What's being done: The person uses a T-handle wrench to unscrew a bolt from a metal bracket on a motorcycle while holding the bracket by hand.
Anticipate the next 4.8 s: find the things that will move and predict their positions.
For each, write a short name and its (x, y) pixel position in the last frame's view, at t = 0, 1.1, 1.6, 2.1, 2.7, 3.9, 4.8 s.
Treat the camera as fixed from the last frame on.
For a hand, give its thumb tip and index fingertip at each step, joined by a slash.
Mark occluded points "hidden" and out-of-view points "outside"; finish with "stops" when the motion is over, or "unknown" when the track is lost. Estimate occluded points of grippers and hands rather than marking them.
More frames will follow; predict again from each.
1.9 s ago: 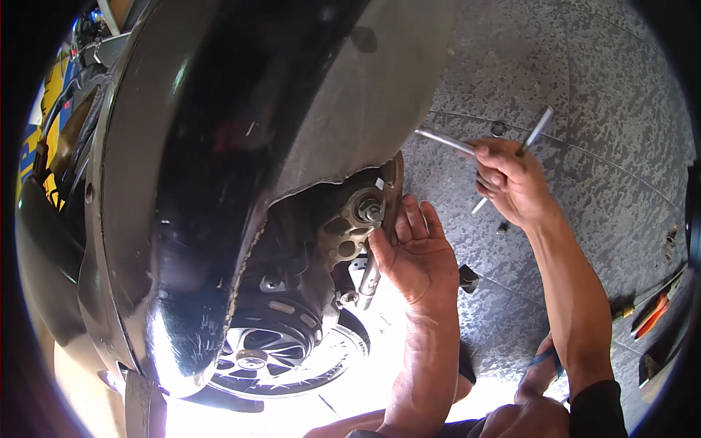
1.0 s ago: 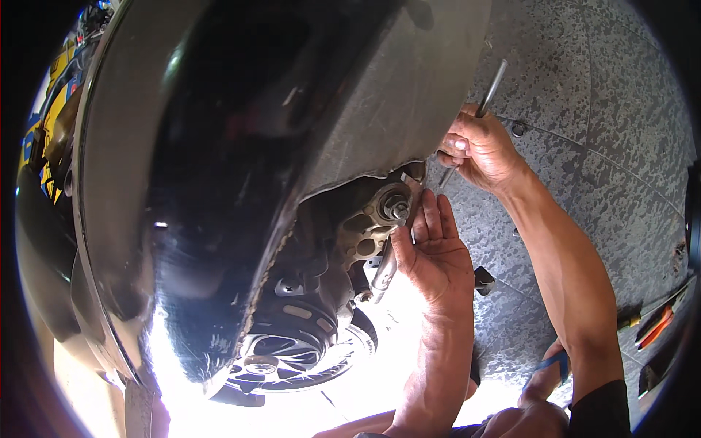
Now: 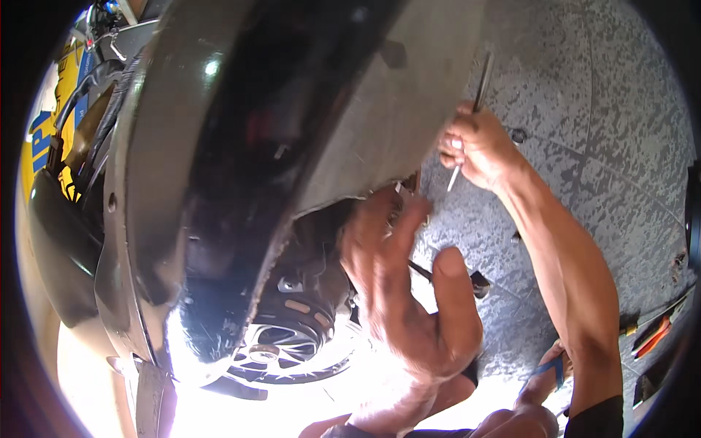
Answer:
steel T-handle wrench: (468, 127) (467, 130) (465, 131) (547, 205) (471, 138) (470, 123) (475, 134)
left hand: (455, 235)/(422, 194) (422, 168)/(413, 176) (415, 169)/(412, 165) (409, 163)/(408, 151) (425, 167)/(419, 151) (481, 137)/(438, 129) (459, 162)/(462, 166)
right hand: (431, 114)/(432, 124) (439, 121)/(435, 129) (435, 123)/(430, 130) (555, 206)/(540, 199) (444, 130)/(442, 135) (446, 102)/(424, 104) (534, 80)/(477, 90)

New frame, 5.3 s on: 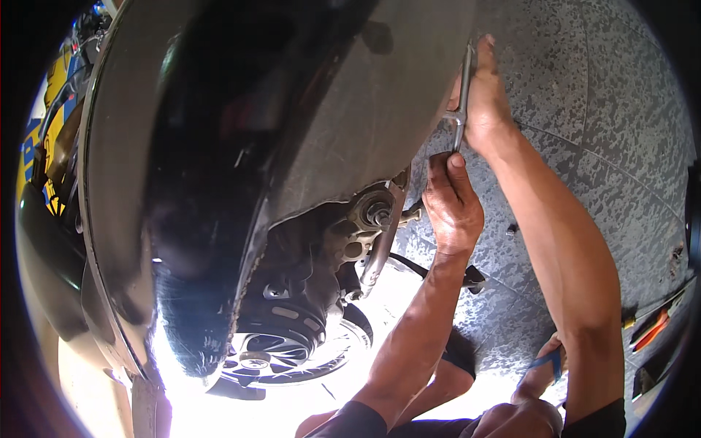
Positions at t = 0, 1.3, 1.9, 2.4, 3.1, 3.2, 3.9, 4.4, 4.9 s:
steel T-handle wrench: (458, 115) (456, 125) (450, 138) (447, 129) (442, 139) (441, 142) (439, 117) (442, 114) (451, 120)
rusty metal exhaust pipe: (384, 241) (394, 247) (390, 258) (389, 259) (383, 259) (384, 260) (420, 242) (419, 246) (398, 254)
left hand: (454, 152)/(458, 158) (388, 256)/(398, 219) (389, 221)/(402, 179) (388, 217)/(394, 179) (392, 216)/(393, 177) (395, 213)/(398, 173) (409, 190)/(407, 149) (397, 189)/(399, 147) (389, 186)/(404, 146)
right hand: (496, 40)/(435, 57) (452, 104)/(439, 129) (448, 103)/(436, 122) (447, 102)/(434, 115) (444, 101)/(435, 118) (444, 101)/(435, 118) (434, 102)/(427, 125) (434, 97)/(425, 119) (441, 102)/(432, 119)

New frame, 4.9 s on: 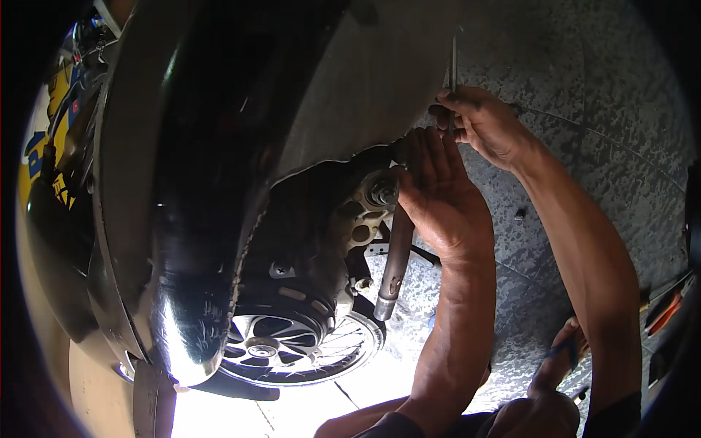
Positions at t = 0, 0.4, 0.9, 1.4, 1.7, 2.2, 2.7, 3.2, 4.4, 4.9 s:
steel T-handle wrench: (449, 101) (451, 97) (447, 95) (536, 171) (599, 245) (593, 259) (593, 259) (593, 259) (585, 281) (571, 287)
small dark nut: (520, 215) (520, 215) (520, 215) (520, 215) (520, 215) (520, 215) (517, 208) (616, 161) (611, 219) hidden
left hand: (392, 169)/(405, 131) (392, 168)/(406, 132) (391, 168)/(405, 133) (387, 172)/(402, 133) (385, 170)/(401, 134) (389, 166)/(402, 131) (386, 168)/(399, 132) (389, 168)/(402, 133) (397, 170)/(409, 139) (378, 170)/(390, 138)
right hand: (439, 86)/(432, 104) (445, 84)/(436, 102) (442, 84)/(434, 101) (554, 178)/(539, 172) (583, 268)/(586, 243) (523, 224)/(522, 210) (532, 218)/(530, 213) (618, 157)/(618, 148) (611, 220)/(615, 215) (548, 264)/(549, 252)

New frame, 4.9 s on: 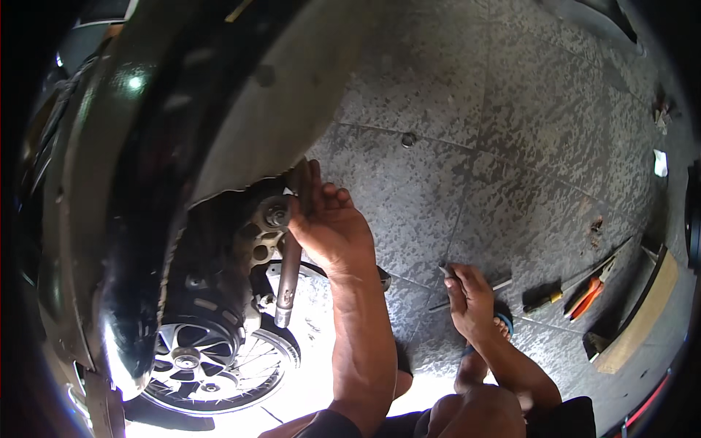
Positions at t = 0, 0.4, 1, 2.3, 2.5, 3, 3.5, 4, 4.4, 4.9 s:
steel T-handle wrench: (466, 289) (388, 223) (399, 195) (351, 144) (346, 152) (340, 163) (340, 167) (336, 175) (340, 163) (338, 162)
left hand: (282, 197)/(294, 168) (296, 197)/(310, 173) (295, 194)/(314, 168) (293, 202)/(307, 179) (294, 201)/(307, 176) (291, 211)/(306, 187) (295, 214)/(313, 188) (295, 215)/(309, 192) stops
right hand: (448, 275)/(447, 264) (386, 222)/(378, 208) (427, 180)/(420, 176) (368, 122)/(360, 131) (359, 119)/(351, 128) (349, 124)/(346, 133) (345, 124)/(342, 133) (345, 124)/(342, 131) stops

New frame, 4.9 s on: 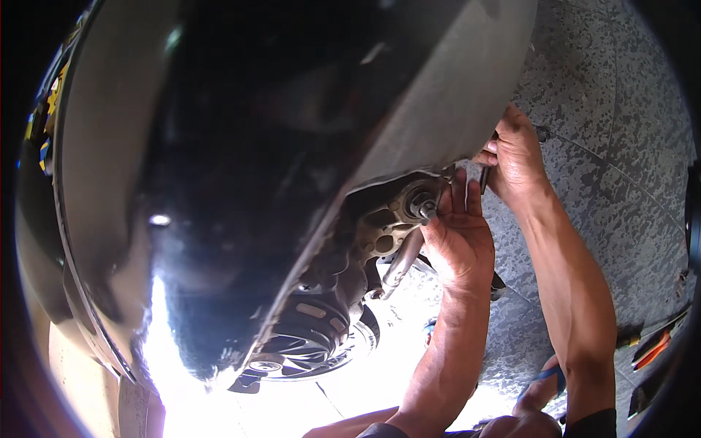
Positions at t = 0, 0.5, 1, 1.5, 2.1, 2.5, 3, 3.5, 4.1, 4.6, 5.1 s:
steel T-handle wrench: (491, 148) (489, 149) (492, 128) (495, 123) (491, 115) (483, 124) (495, 118) (503, 124) (492, 120) (496, 129) (492, 135)
left hand: (417, 198)/(429, 170) (488, 175)/(486, 188) (425, 191)/(435, 164) (419, 190)/(439, 164) (470, 114)/(472, 116) (454, 107)/(467, 106) (460, 98)/(462, 93) (469, 100)/(481, 100) (465, 109)/(472, 107) (459, 115)/(481, 122) (406, 230)/(422, 207)
right hand: (485, 96)/(479, 104) (475, 106)/(470, 122) (476, 101)/(465, 86) (512, 81)/(465, 96) (518, 71)/(463, 89) (537, 79)/(483, 96) (516, 95)/(482, 93) (502, 96)/(492, 138) (499, 89)/(488, 124) (485, 91)/(477, 115) (487, 92)/(475, 122)

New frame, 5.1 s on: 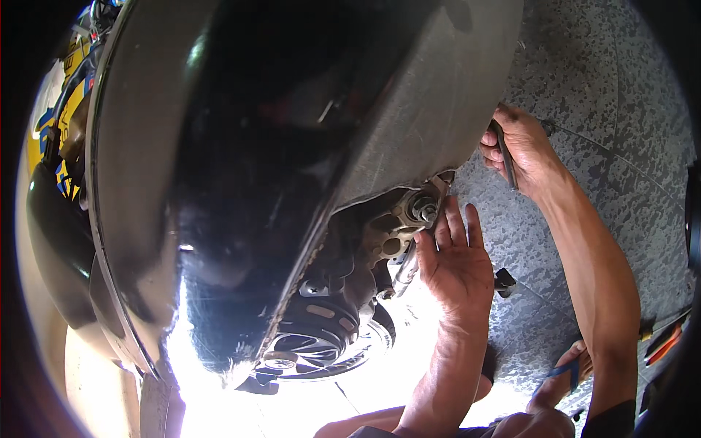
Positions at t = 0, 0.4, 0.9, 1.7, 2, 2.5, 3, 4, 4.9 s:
steel T-handle wrench: (496, 131) (519, 122) (569, 173) (535, 132) (497, 143) (491, 148) (478, 156) (620, 234) (602, 230)
right hand: (488, 89)/(479, 119) (528, 102)/(517, 132) (585, 154)/(575, 180) (543, 109)/(531, 141) (493, 98)/(483, 127) (481, 110)/(476, 134) (477, 108)/(464, 136) (639, 229)/(625, 248) (583, 208)/(586, 197)

